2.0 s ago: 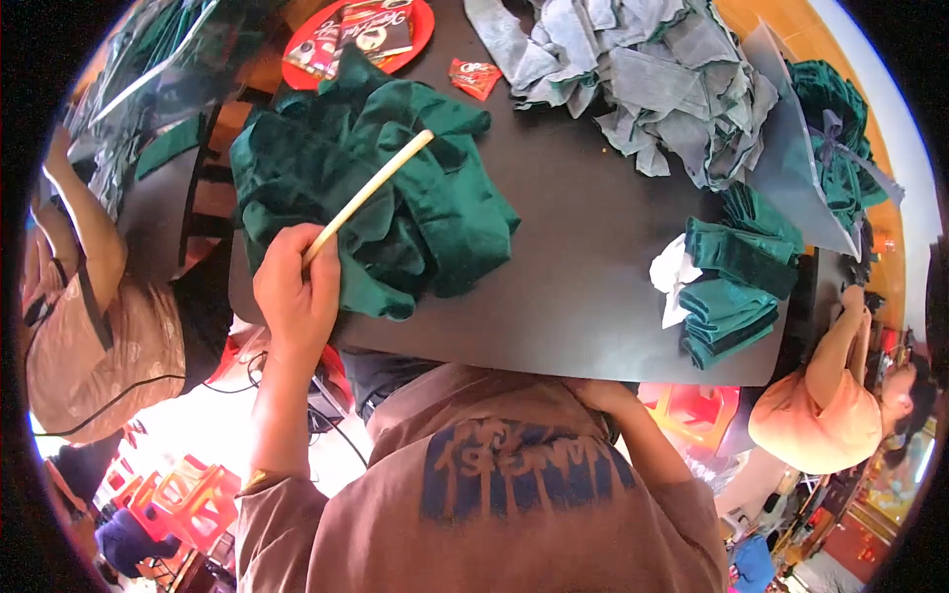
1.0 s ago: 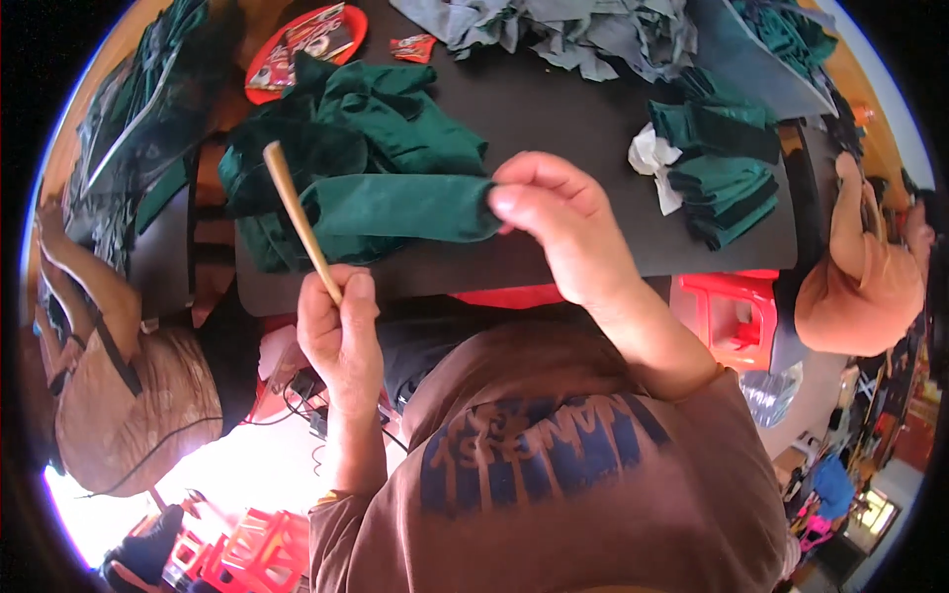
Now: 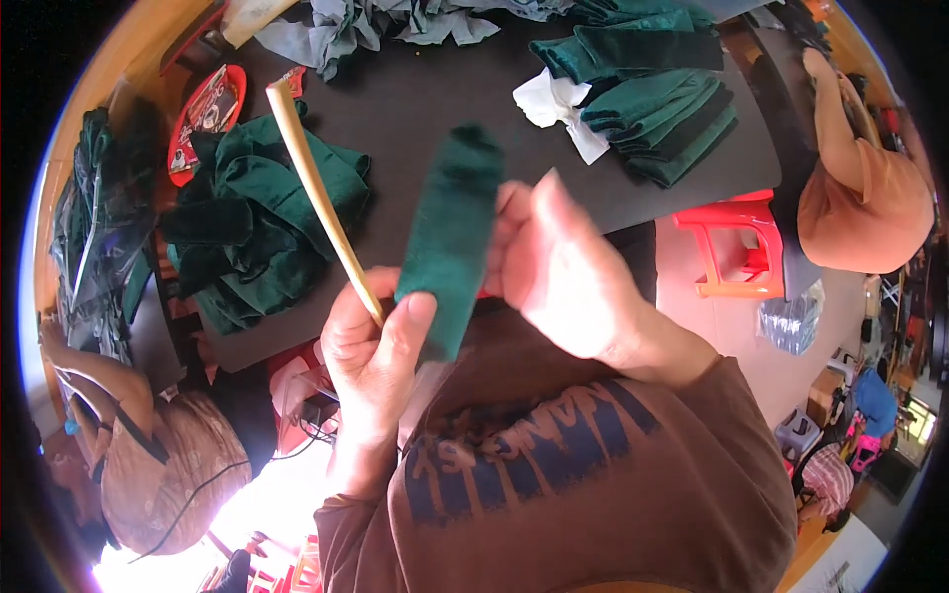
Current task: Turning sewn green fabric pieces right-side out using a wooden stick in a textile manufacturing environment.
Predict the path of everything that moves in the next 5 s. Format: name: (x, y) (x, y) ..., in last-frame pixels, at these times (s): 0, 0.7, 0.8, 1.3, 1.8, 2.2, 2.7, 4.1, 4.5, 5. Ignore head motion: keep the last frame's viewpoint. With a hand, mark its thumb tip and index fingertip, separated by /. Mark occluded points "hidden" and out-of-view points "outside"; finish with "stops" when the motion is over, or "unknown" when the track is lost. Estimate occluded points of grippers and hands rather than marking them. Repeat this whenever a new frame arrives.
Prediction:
wooden stick: (317, 200) (274, 254) (284, 199) (219, 235) (233, 282) (283, 248) (258, 377) (368, 232) (362, 222) (484, 298)
green velvet fabric piece: (449, 245) (464, 227) (438, 275) (386, 280) (403, 291) (453, 283) (447, 293) (435, 285) (467, 279) (489, 194)
left hand: (416, 300)/(411, 284) (396, 325)/(397, 284) (379, 313)/(383, 255) (343, 254)/(323, 233) (366, 298)/(303, 259) (428, 318)/(407, 273) (418, 324)/(407, 307) (422, 329)/(420, 323) (432, 324)/(431, 318) (448, 359)/(456, 363)
right hand: (527, 187)/(479, 201) (482, 220)/(470, 250) (464, 261)/(455, 293) (440, 366)/(428, 334) (461, 311)/(448, 314) (464, 314)/(460, 302) (478, 315)/(478, 313) (458, 331)/(458, 319) (491, 289)/(499, 280) (526, 240)/(531, 229)

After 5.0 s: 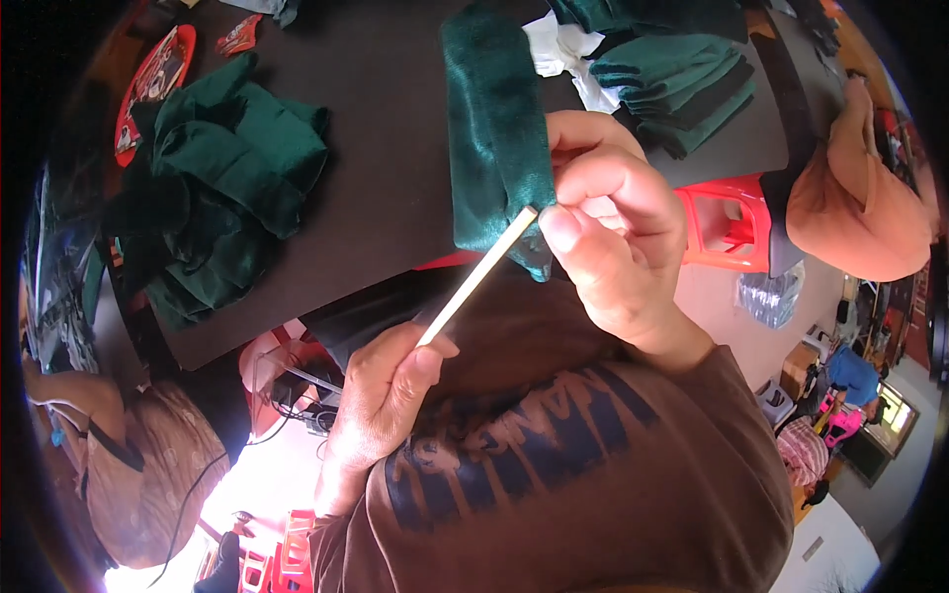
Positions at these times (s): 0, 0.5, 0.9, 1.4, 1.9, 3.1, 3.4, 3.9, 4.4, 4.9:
wooden stick: (476, 277) (470, 272) (463, 274) (418, 289) (422, 306) (432, 341) (439, 347) (433, 322) (456, 332) (440, 336)
green velvet fabric piece: (498, 156) (488, 170) (428, 203) (415, 203) (432, 211) (494, 272) (513, 279) (477, 244) (535, 263) (506, 280)
left hand: (437, 355)/(443, 352) (429, 355)/(457, 376) (430, 346)/(458, 370) (406, 335)/(454, 350) (413, 338)/(458, 350) (433, 362)/(461, 364) (443, 365)/(461, 365) (424, 346)/(448, 335) (448, 356)/(467, 348) (438, 354)/(455, 344)
right hand: (545, 218)/(554, 204) (526, 244)/(534, 231) (505, 243)/(517, 232) (455, 309)/(470, 305) (455, 293)/(458, 277) (510, 310)/(448, 276) (549, 269)/(511, 260) (525, 259)/(512, 208) (563, 271)/(522, 250) (524, 294)/(514, 286)

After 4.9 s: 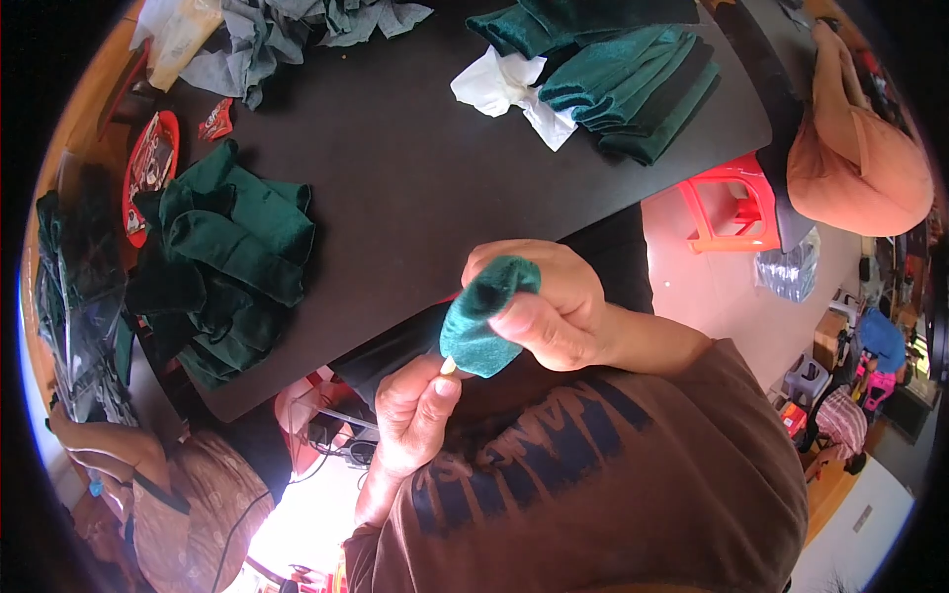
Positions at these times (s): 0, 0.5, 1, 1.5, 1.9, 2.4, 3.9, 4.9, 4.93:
green velvet fabric piece: (482, 317) (470, 317) (483, 313) (488, 304) (490, 306) (485, 309) (487, 295) (483, 323) (482, 324)
left hand: (446, 382)/(464, 371) (438, 386)/(464, 381) (451, 385)/(477, 382) (448, 385)/(478, 381) (451, 385)/(476, 382) (436, 381)/(476, 397) (446, 375)/(457, 371) stops
right hand: (494, 329)/(493, 319) (476, 345)/(475, 353) (497, 313)/(459, 265) (472, 346)/(491, 324) (487, 333)/(514, 319) (471, 354)/(483, 343) (498, 275)/(464, 229) (485, 346)/(421, 322) (484, 348)/(421, 323)

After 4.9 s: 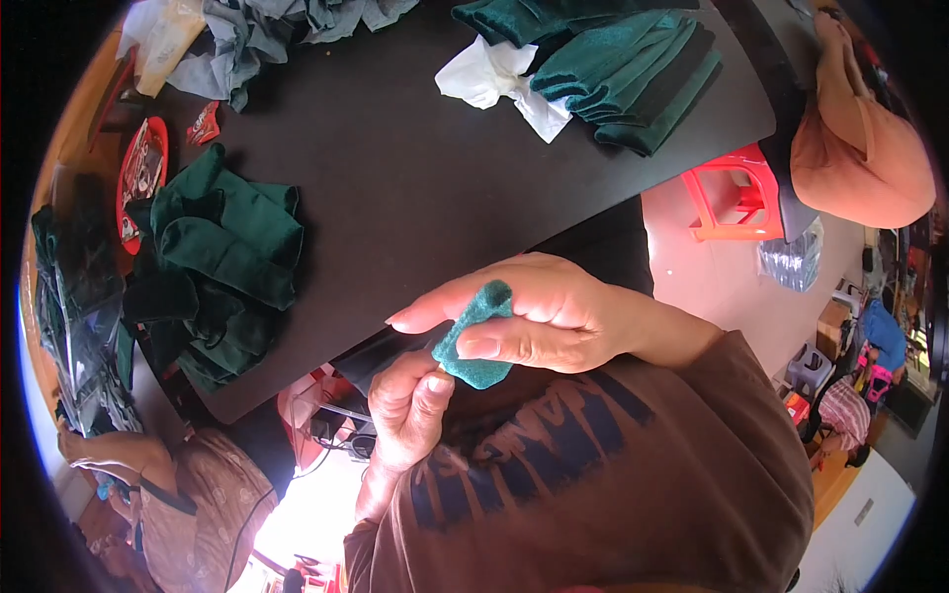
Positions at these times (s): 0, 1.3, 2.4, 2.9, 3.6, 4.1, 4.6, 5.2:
wooden stick: (442, 368) (447, 366) (455, 368) (462, 367) (467, 368) (462, 371) (463, 368) (457, 362)
green velvet fabric piece: (473, 329) (474, 333) (471, 332) (480, 341) (497, 340) (499, 341) (500, 338) (483, 336)
left hand: (441, 380)/(446, 370) (443, 385)/(461, 366) (450, 381)/(468, 374) (458, 381)/(466, 372) (462, 384)/(470, 373) (459, 387)/(472, 368) (463, 379)/(472, 371) (455, 373)/(465, 371)
right hand: (475, 354)/(410, 329) (475, 350)/(496, 325) (492, 339)/(452, 283) (493, 330)/(443, 296) (500, 327)/(452, 309) (477, 353)/(439, 330) (471, 353)/(432, 330) (502, 324)/(458, 301)

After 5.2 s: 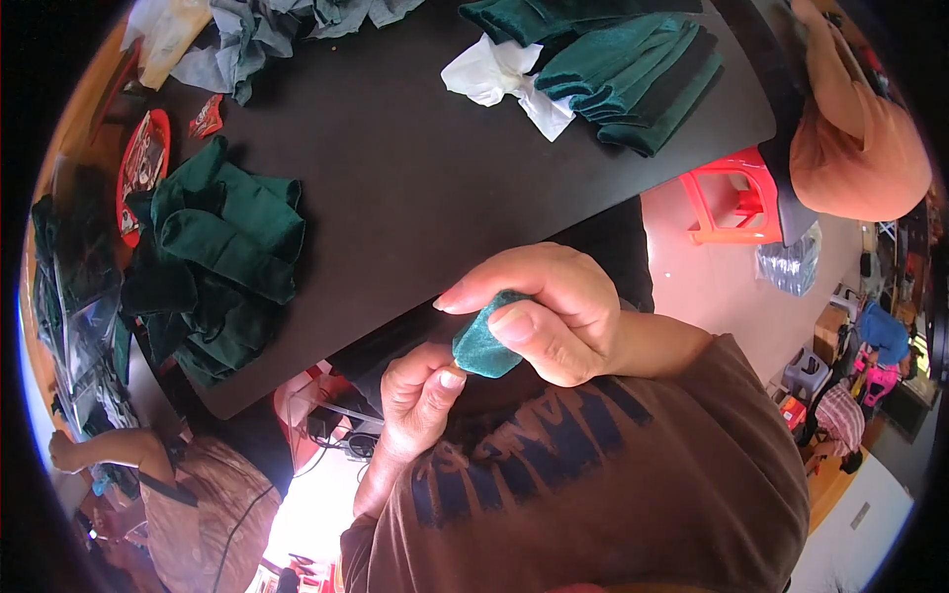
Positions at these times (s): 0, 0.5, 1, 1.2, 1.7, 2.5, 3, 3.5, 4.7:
wooden stick: (455, 363) (445, 367) (451, 368) (447, 368) (442, 358) (449, 361) (476, 371) (477, 367) (450, 359)
green velvet fabric piece: (483, 338) (465, 340) (483, 344) (472, 343) (478, 315) (468, 315) (505, 340) (508, 328) (466, 299)
left hand: (453, 374)/(463, 372) (449, 379)/(464, 359) (450, 379)/(459, 375) (450, 375)/(461, 374) (444, 367)/(447, 363) (447, 373)/(452, 367) (474, 385)/(481, 363) (480, 382)/(479, 367) (450, 366)/(462, 361)
right hand: (503, 326)/(458, 303) (467, 350)/(436, 325) (494, 344)/(448, 326) (479, 342)/(438, 322) (457, 333)/(440, 316) (481, 357)/(416, 310) (486, 395)/(426, 352) (540, 395)/(419, 321) (480, 332)/(500, 312)

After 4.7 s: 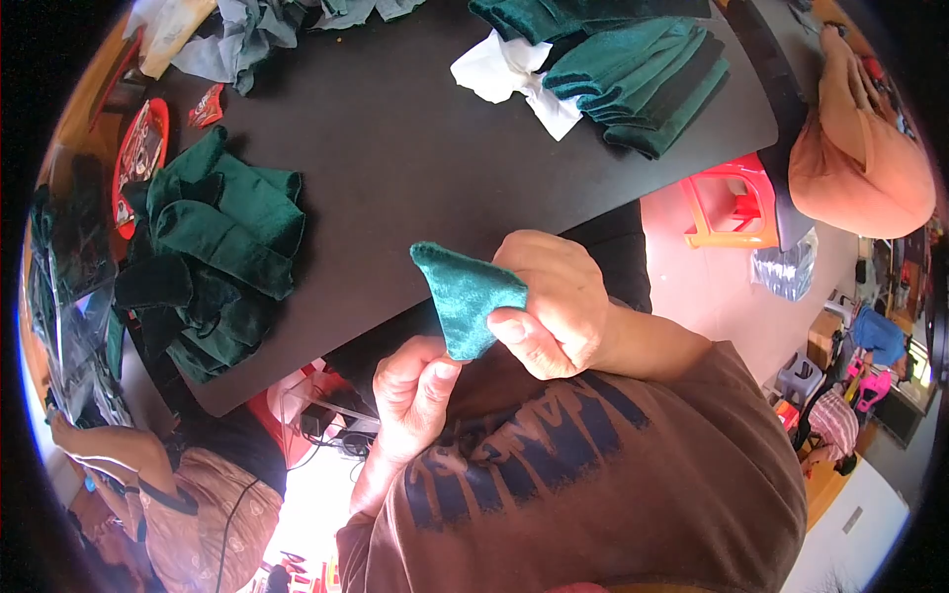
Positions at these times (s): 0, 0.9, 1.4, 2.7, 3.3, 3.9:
right hand: (480, 330)/(501, 311) (480, 330)/(493, 319) (463, 358)/(483, 343) (489, 318)/(472, 279) (474, 310)/(470, 304) (473, 309)/(484, 315)

